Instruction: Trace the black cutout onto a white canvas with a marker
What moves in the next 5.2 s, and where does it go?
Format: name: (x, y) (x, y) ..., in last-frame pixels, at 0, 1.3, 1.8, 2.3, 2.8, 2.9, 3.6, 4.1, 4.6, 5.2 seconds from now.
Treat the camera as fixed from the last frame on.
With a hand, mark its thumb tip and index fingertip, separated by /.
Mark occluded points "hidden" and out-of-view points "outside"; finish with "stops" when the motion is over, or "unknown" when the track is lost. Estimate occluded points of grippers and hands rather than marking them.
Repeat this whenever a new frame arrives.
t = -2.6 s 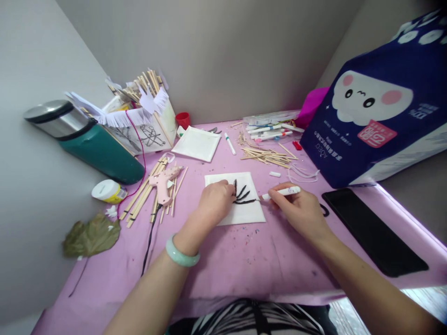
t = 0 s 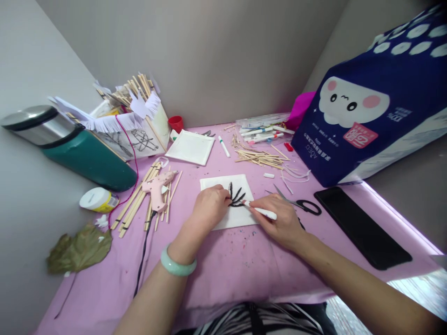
white marker with brown tip: (261, 211) (267, 192) (260, 180) (244, 190) (244, 188) (248, 186) (262, 176) (256, 184) (260, 179) (254, 187)
right hand: (255, 210)/(250, 208) (258, 191)/(258, 193) (252, 180)/(256, 188) (239, 192)/(242, 195) (237, 189)/(239, 195) (241, 186)/(245, 196) (254, 173)/(256, 180) (248, 183)/(250, 190) (250, 178)/(253, 186) (246, 187)/(247, 196)

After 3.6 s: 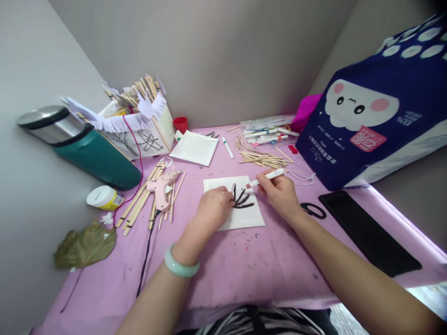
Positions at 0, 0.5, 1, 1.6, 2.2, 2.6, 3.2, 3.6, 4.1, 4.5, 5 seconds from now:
white marker with brown tip: (266, 178) (259, 186) (264, 181) (257, 189) (257, 189) (258, 188) (263, 185) (266, 180) (266, 178) (260, 180) (240, 187)
right hand: (258, 175)/(260, 182) (252, 185)/(253, 191) (254, 180)/(257, 188) (250, 188)/(251, 197) (250, 189)/(251, 197) (251, 187)/(252, 194) (255, 182)/(256, 189) (259, 179)/(260, 187) (259, 176)/(260, 184) (253, 179)/(254, 184) (236, 189)/(240, 192)

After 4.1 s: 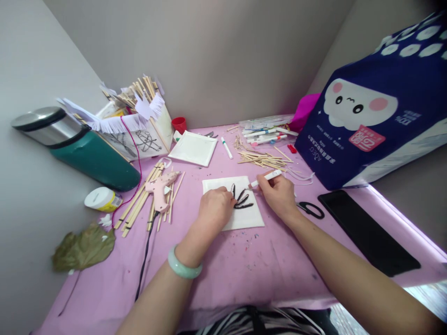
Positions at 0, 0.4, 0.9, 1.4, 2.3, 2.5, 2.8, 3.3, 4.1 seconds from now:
white marker with brown tip: (265, 178) (259, 180) (239, 188) (245, 181) (288, 164) (282, 169) (286, 168) (273, 179) (255, 192)
black spider-shaped cutout: (235, 203) (236, 203) (236, 203) (235, 202) (231, 201) (231, 200) (227, 187) (194, 181) (231, 193)
left hand: (235, 199)/(231, 203) (234, 199)/(230, 202) (231, 198)/(230, 203) (229, 199)/(232, 204) (222, 194)/(225, 189) (228, 204)/(230, 197) (225, 193)/(225, 187) (194, 177)/(200, 176) (231, 190)/(232, 194)
right hand: (259, 176)/(259, 185) (253, 179)/(253, 185) (235, 190)/(240, 193) (238, 183)/(241, 190) (282, 158)/(280, 166) (276, 164)/(276, 168) (278, 166)/(275, 164) (264, 178)/(258, 170) (241, 189)/(238, 191)

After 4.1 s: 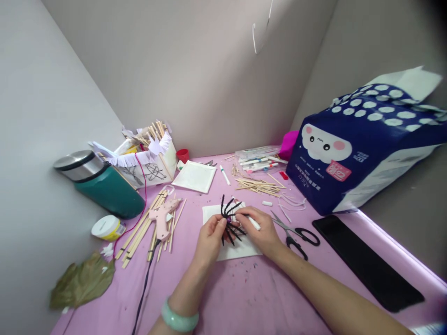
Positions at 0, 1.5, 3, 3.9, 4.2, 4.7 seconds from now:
black spider-shaped cutout: (228, 221) (257, 185) stops
left hand: (229, 218)/(230, 222) (203, 225)/(206, 216) stops
right hand: (238, 217)/(235, 218) (242, 212)/(245, 219) (239, 216)/(242, 223) (239, 217)/(242, 225) (239, 218)/(242, 226) (237, 218)/(240, 223)

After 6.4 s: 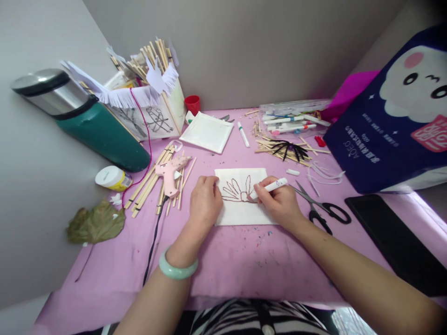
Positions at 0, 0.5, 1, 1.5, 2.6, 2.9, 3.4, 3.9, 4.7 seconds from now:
white marker with brown tip: (268, 188) (273, 183) (267, 187) (267, 187) (267, 189) (268, 189) (264, 192) (278, 186) (273, 187)
right hand: (255, 186)/(259, 197) (261, 180)/(262, 186) (254, 186)/(254, 191) (254, 185)/(256, 191) (253, 188)/(256, 193) (254, 189)/(256, 194) (251, 192)/(252, 196) (264, 182)/(266, 190) (261, 183)/(262, 191)

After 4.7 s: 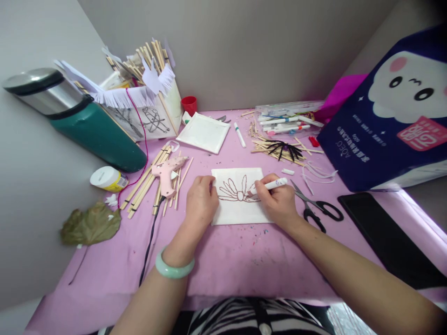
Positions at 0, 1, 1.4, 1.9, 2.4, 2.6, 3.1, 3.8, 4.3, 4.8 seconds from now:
white marker with brown tip: (268, 186) (268, 187) (270, 186) (268, 186) (277, 183) (277, 181) (276, 176) (259, 182) (239, 182) (240, 182)
right hand: (256, 182)/(258, 190) (256, 183)/(259, 192) (258, 183)/(259, 192) (256, 183)/(259, 192) (267, 177)/(265, 182) (268, 175)/(265, 180) (272, 170)/(267, 174) (252, 185)/(247, 173) (245, 192)/(244, 174) (359, 211)/(383, 194)

